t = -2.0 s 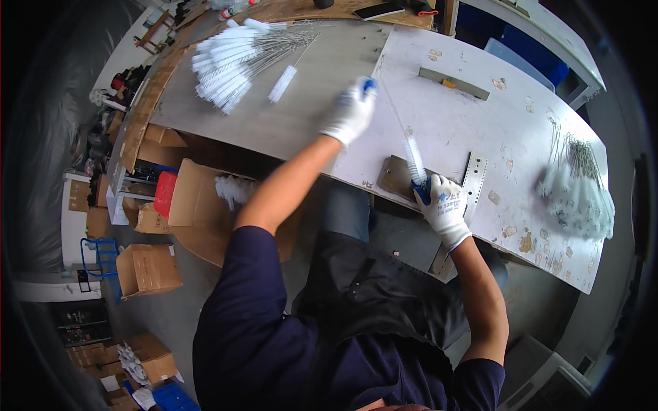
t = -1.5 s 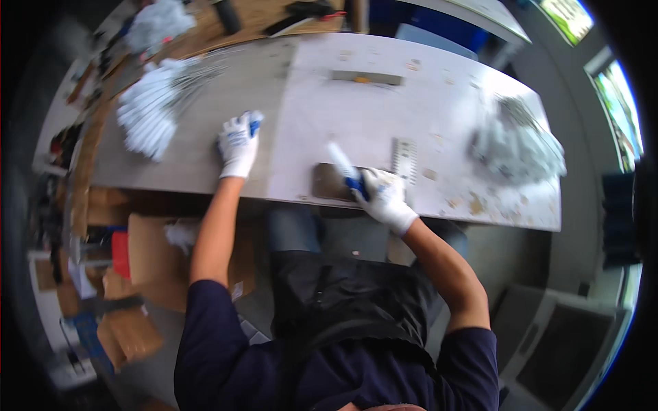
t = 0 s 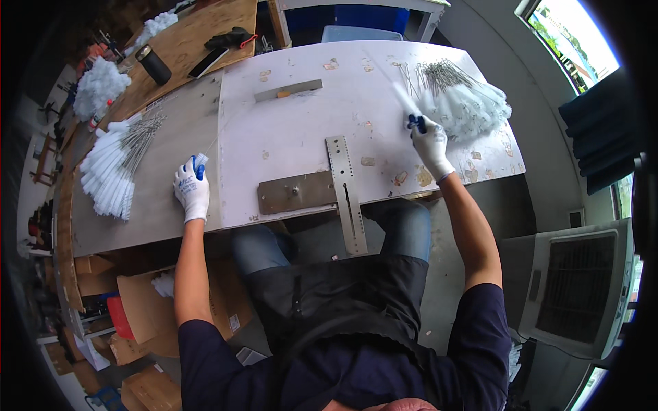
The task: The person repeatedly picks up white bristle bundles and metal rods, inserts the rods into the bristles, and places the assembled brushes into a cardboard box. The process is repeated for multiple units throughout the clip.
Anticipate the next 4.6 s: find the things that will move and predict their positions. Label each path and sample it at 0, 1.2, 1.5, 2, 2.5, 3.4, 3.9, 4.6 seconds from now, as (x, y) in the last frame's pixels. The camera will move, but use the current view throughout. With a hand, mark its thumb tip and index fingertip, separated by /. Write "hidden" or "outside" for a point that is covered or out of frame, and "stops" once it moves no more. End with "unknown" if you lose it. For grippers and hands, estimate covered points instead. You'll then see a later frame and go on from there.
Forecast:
white bristle brush with wire stem: (200, 160) (275, 140) (280, 153) (289, 157) (290, 148) (336, 224) (289, 215) (265, 210)
left hand: (202, 169)/(193, 159) (281, 139)/(281, 128) (284, 139)/(287, 132) (291, 140)/(294, 134) (297, 142)/(297, 139) (322, 209)/(335, 207) (283, 224)/(290, 234) (251, 241)/(253, 228)
right hand: (411, 119)/(412, 127) (286, 160)/(293, 161) (285, 162)/(295, 168) (305, 182)/(304, 168) (302, 188)/(300, 179) (299, 192)/(303, 188) (297, 206)/(312, 188) (296, 205)/(307, 195)

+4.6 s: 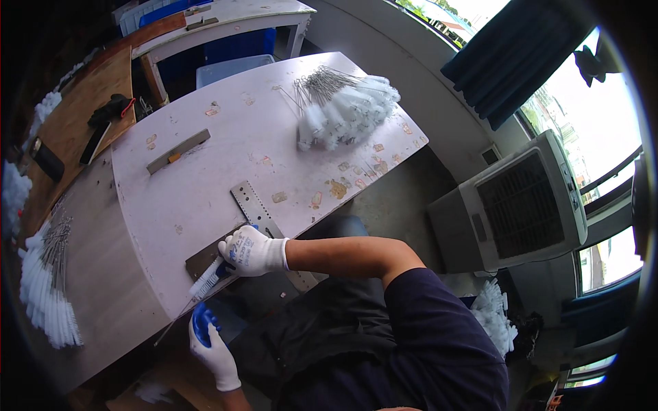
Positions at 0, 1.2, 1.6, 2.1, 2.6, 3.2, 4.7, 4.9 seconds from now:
white bristle brush with wire stem: (203, 285) (202, 233) (194, 242) (203, 240) (196, 237) (196, 229) (313, 118) hidden
white bristle brush with wire stem: hidden hidden hidden hidden hidden (69, 264) (127, 247) (141, 235)
left hand: (205, 321)/(200, 307) (186, 205)/(189, 207) (63, 282)/(51, 278) (47, 291)/(39, 292) (66, 284)/(54, 284) (76, 269)/(67, 255) (135, 252)/(129, 243) (142, 232)/(144, 232)
right hand: (229, 267)/(235, 253) (228, 256)/(230, 242) (235, 256)/(234, 240) (250, 252)/(233, 237) (244, 251)/(227, 234) (235, 249)/(226, 230) (299, 161)/(305, 144) (239, 220)/(248, 214)

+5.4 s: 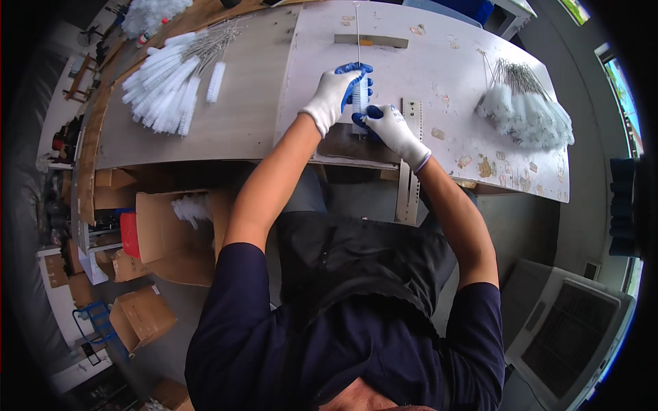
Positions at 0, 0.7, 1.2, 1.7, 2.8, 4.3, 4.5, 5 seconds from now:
white bristle brush with wire stem: (360, 90) (361, 106) (366, 97) (352, 133) (356, 161) (368, 110) (360, 104) (341, 116)
left hand: (361, 72)/(369, 71) (364, 83)/(370, 86) (369, 87)/(375, 89) (352, 124)/(356, 123) (339, 176)/(341, 188) (370, 92)/(380, 90) (360, 85)/(369, 84) (226, 77)/(213, 67)
right hand: (358, 115)/(364, 122) (374, 134)/(375, 116) (365, 144)/(365, 134) (373, 146)/(378, 142) (377, 157)/(384, 139) (360, 159)/(369, 148) (357, 145)/(372, 138) (356, 146)/(365, 132)

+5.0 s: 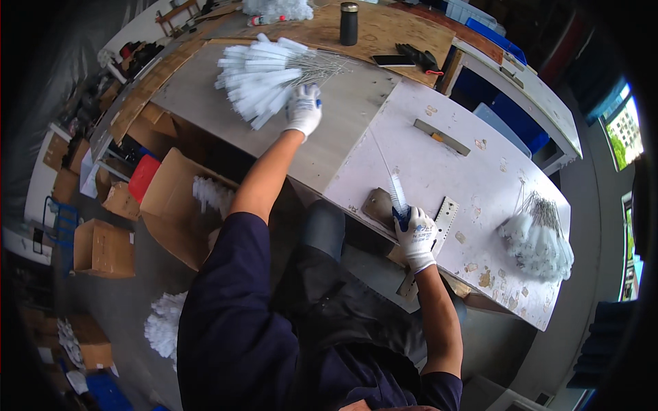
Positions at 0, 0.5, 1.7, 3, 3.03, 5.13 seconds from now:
white bristle brush with wire stem: (396, 188) (422, 180) hidden hidden hidden hidden
white bristle brush with wire stem: (303, 95) (347, 122) (423, 169) (420, 186) (419, 185) (392, 225)
left hand: (319, 102)/(314, 87) (337, 130)/(332, 117) (409, 171)/(420, 175) (427, 174)/(428, 175) (426, 174)/(428, 176) (385, 232)/(381, 243)
right hand: (396, 218)/(408, 210) (416, 207)/(422, 209) (405, 196)/(406, 195) (409, 224)/(416, 200) (409, 226)/(414, 201) (399, 226)/(410, 225)

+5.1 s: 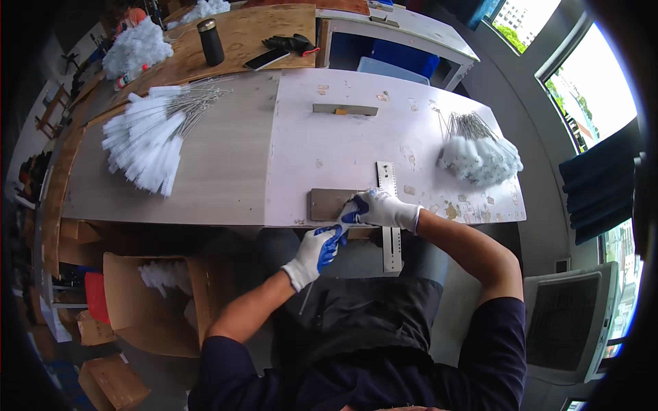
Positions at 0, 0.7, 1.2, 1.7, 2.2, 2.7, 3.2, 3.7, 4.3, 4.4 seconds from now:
white bristle brush with wire stem: (341, 221) (315, 206) (338, 188) (333, 180) (328, 182) (335, 167) (480, 143) hidden hidden hidden
white bristle brush with wire stem: hidden hidden hidden hidden (165, 154) (276, 184) (296, 184) (325, 171) (338, 168) (338, 170)
left hand: (337, 229)/(340, 240) (298, 213)/(301, 206) (340, 161)/(348, 163) (309, 152)/(304, 156) (172, 152)/(168, 148) (280, 162)/(283, 162) (295, 163)/(295, 160) (318, 153)/(327, 147) (341, 153)/(341, 150) (340, 155)/(339, 151)
right hand: (347, 217)/(355, 208) (345, 217)/(355, 207) (350, 220)/(357, 210) (341, 210)/(348, 197) (342, 212)/(350, 200) (347, 197)/(355, 193) (474, 158)/(483, 159) (371, 186)/(378, 187) (347, 183)/(350, 187) (346, 183)/(351, 188)

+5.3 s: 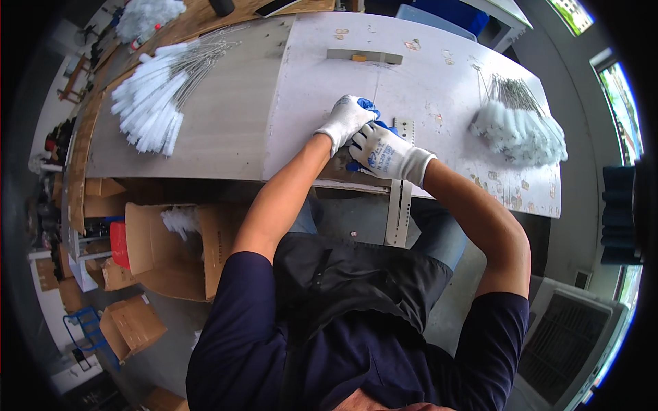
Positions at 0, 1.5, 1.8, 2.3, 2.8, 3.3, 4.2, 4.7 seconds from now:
white bristle brush with wire stem: (368, 119) (339, 187) (316, 178) (325, 149) (357, 136) (347, 132) (393, 109) (535, 122)
left hand: (373, 114)/(371, 113) (322, 189)/(327, 197) (285, 180)/(287, 169) (312, 121)/(321, 118) (366, 106)/(372, 112) (191, 84)/(183, 75) (304, 121)/(292, 113) (307, 122)/(295, 114)
right hand: (357, 161)/(357, 149) (362, 180)/(370, 163) (351, 182)/(364, 170) (357, 175)/(363, 166) (357, 174)/(364, 161) (356, 168)/(364, 153) (398, 146)/(409, 142) (526, 128)/(539, 131)

